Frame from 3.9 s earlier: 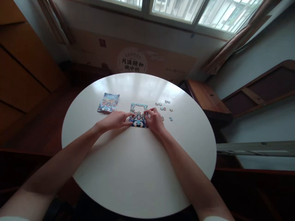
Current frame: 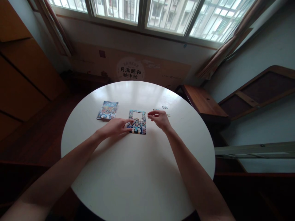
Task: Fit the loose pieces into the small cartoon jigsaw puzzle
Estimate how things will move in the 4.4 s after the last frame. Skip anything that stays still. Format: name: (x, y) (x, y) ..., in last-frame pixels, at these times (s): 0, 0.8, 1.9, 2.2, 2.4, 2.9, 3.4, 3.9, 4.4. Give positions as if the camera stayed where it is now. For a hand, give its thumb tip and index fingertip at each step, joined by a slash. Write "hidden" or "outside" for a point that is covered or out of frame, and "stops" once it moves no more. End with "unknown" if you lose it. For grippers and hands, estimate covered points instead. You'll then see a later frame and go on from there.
small jigsaw piece: (149, 117) (141, 120) (141, 120) hidden hidden hidden hidden hidden hidden
right hand: (147, 116)/(147, 115) (140, 119)/(139, 120) (145, 118)/(140, 120) (150, 120)/(146, 124) (149, 122)/(145, 125) stops

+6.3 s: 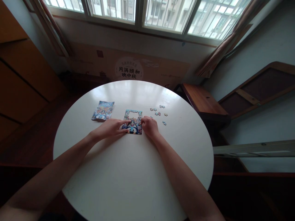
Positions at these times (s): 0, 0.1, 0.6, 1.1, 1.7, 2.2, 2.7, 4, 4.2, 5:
right hand: (144, 121)/(141, 125) (144, 121)/(141, 125) (144, 121)/(141, 125) (144, 122)/(140, 125) (144, 122)/(140, 125) (144, 122)/(140, 125) (144, 122)/(141, 125) (177, 114)/(172, 111) (177, 116)/(174, 112) (167, 115)/(167, 115)

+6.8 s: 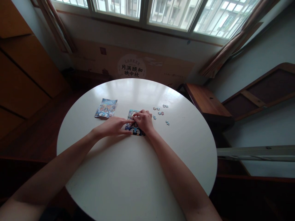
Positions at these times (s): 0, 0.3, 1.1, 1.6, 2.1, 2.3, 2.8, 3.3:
right hand: (134, 116)/(133, 117) (134, 116)/(133, 116) (141, 120)/(138, 117) (141, 120)/(138, 119) (144, 120)/(141, 116) stops

